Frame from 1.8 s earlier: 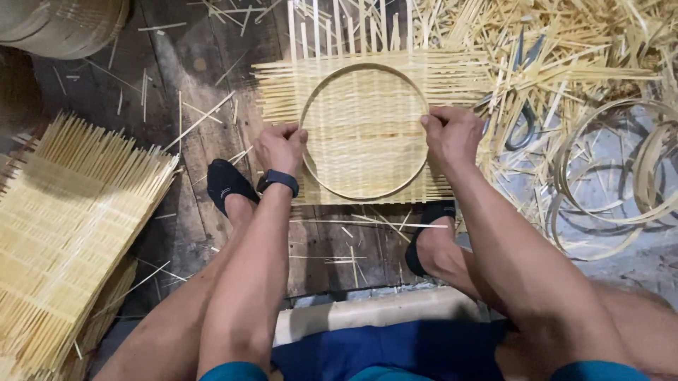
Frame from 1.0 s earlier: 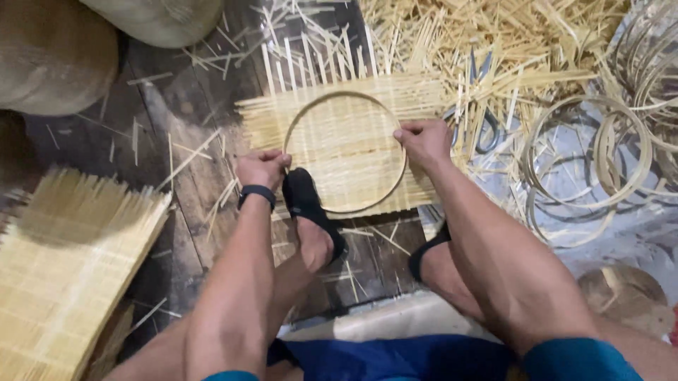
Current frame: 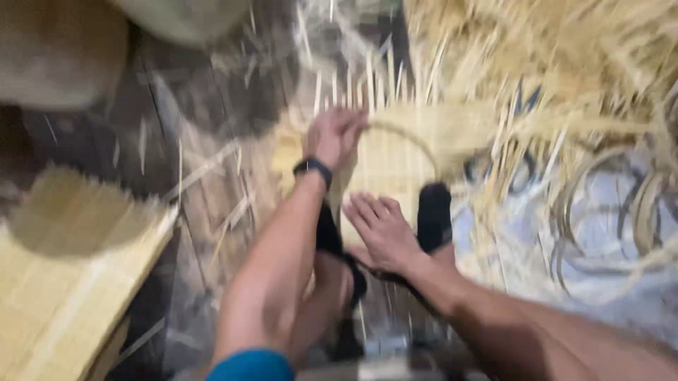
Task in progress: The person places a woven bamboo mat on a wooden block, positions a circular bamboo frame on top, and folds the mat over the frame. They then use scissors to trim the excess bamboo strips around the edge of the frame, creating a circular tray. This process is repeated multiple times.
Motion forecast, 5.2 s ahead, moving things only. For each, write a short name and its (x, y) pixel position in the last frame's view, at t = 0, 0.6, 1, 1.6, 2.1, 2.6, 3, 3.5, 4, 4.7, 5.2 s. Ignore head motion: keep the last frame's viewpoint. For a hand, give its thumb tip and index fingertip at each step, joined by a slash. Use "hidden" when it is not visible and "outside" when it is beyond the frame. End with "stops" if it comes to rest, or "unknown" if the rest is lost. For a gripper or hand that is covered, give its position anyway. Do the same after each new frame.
woven bamboo mat: (381, 175) (377, 172) (375, 173) (377, 185) (398, 169) (392, 161) (380, 159) (388, 177) (382, 160) (381, 163) (379, 170)
circular bamboo hoop frame: (381, 190) (377, 174) (375, 175) (377, 188) (403, 170) (395, 165) (384, 160) (387, 179) (386, 164) (384, 163) (380, 170)
round wooden block with handle: hidden hidden hidden hidden (407, 168) (395, 167) (385, 159) (390, 179) (388, 166) (383, 165) (380, 171)
large metal scissors: (512, 140) (512, 140) (512, 140) (512, 140) (512, 140) (512, 140) (512, 140) (519, 133) (512, 171) (449, 125) (464, 143)
left hand: (364, 117)/(365, 109) (361, 98)/(353, 115) (361, 96)/(354, 109) (342, 123)/(335, 123) (394, 198)/(385, 193) (390, 181)/(365, 152) (414, 180)/(366, 125) (398, 222)/(406, 148) (391, 186)/(368, 133) (390, 139)/(318, 81) (418, 158)/(347, 135)
right hand: (358, 225)/(354, 186) (382, 102)/(383, 103) (407, 98)/(408, 125) (430, 115)/(427, 129) (537, 195)/(547, 187) (553, 97)/(554, 99) (537, 128)/(560, 119) (488, 168)/(518, 156) (494, 196)/(505, 198) (453, 140)/(488, 123) (472, 158)/(486, 136)

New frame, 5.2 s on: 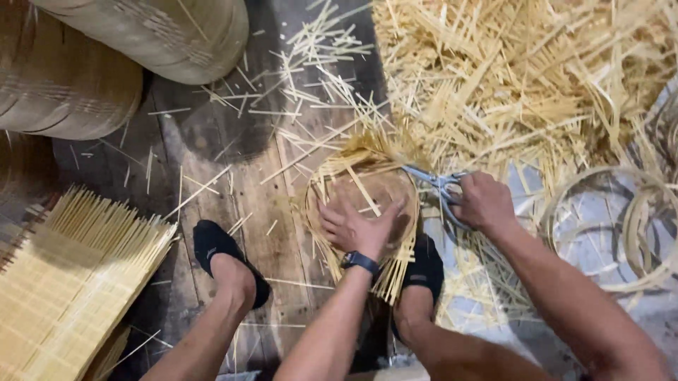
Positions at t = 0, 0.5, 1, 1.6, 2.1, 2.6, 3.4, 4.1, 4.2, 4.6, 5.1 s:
large metal scissors: (440, 184) (432, 167) (414, 158) (427, 168) (419, 169) (412, 169) (410, 169) (421, 170) (415, 172) stops
left hand: (396, 199)/(331, 180) (395, 213)/(357, 172) (391, 207)/(323, 186) (378, 212)/(319, 175) (369, 232)/(344, 170) (361, 233)/(365, 187) (383, 241)/(381, 199) (378, 243)/(379, 206) (377, 249)/(382, 212) (380, 241)/(369, 190) (369, 242)/(365, 188)
right hand: (451, 198)/(462, 177) (441, 186)/(460, 168) (437, 181)/(448, 155) (443, 185)/(447, 167) (438, 187)/(448, 174) (430, 178)/(435, 160) (433, 174)/(438, 165) (441, 178)/(442, 158) (432, 172)/(433, 157) (440, 181)/(436, 167) (438, 186)/(434, 161)

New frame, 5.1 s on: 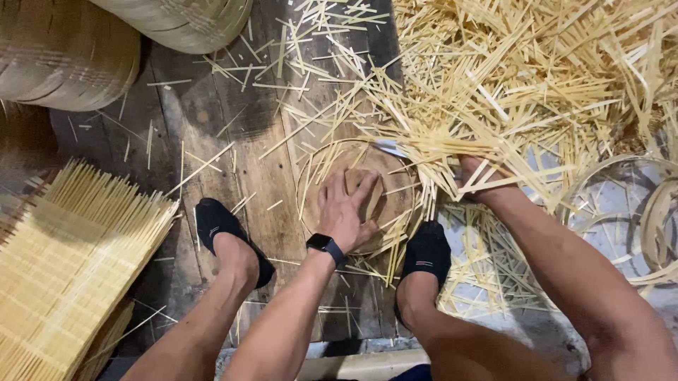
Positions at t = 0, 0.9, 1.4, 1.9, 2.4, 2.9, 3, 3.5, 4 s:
circular bamboo hoop frame: (358, 197) (361, 199) (362, 203) (362, 195) (371, 207) (373, 205) (372, 201) (372, 189) (370, 187)
round wooden block with handle: (359, 198) (361, 200) (363, 204) (363, 198) (373, 209) (372, 207) (370, 202) (371, 186) (370, 187)
large metal scissors: (424, 156) (430, 168) (428, 166) (487, 142) (504, 145) stops
left hand: (374, 226)/(373, 169) (387, 210)/(362, 167) (383, 222)/(378, 175) (361, 178)/(347, 150) (385, 147)/(377, 146) (329, 155)/(324, 162) (317, 175)/(314, 179) (315, 190)/(325, 188) (348, 230)/(352, 226)
right hand: (448, 171)/(446, 145) (435, 191)/(462, 163) (435, 184)/(464, 169) (473, 167)/(497, 162) (422, 186)/(423, 188) (423, 198)/(433, 193) (426, 199)/(431, 194) (428, 203)/(424, 205) (412, 216)/(414, 201)

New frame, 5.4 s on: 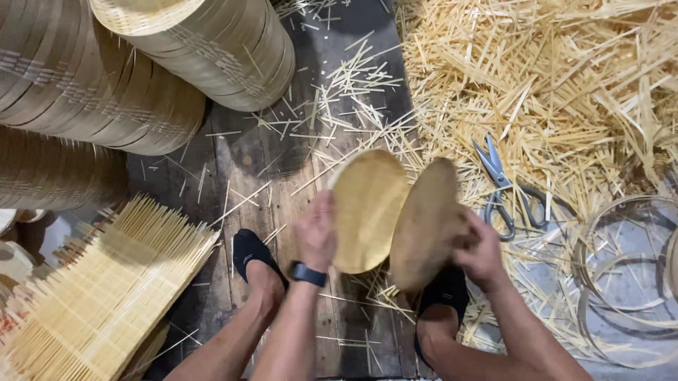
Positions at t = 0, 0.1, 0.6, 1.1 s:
woven bamboo mat: (368, 211) (334, 209) (333, 203) (371, 207)
circular bamboo hoop frame: (366, 211) (332, 209) (333, 204) (371, 208)
round wooden block with handle: (425, 225) (447, 225) (404, 218) (420, 238)
left hand: (325, 201)/(328, 190) (286, 202)/(290, 192) (267, 185)/(277, 200) (402, 241)/(392, 229)
right hand: (450, 247)/(449, 207) (484, 233)/(458, 211) (451, 236)/(450, 220) (437, 252)/(437, 242)

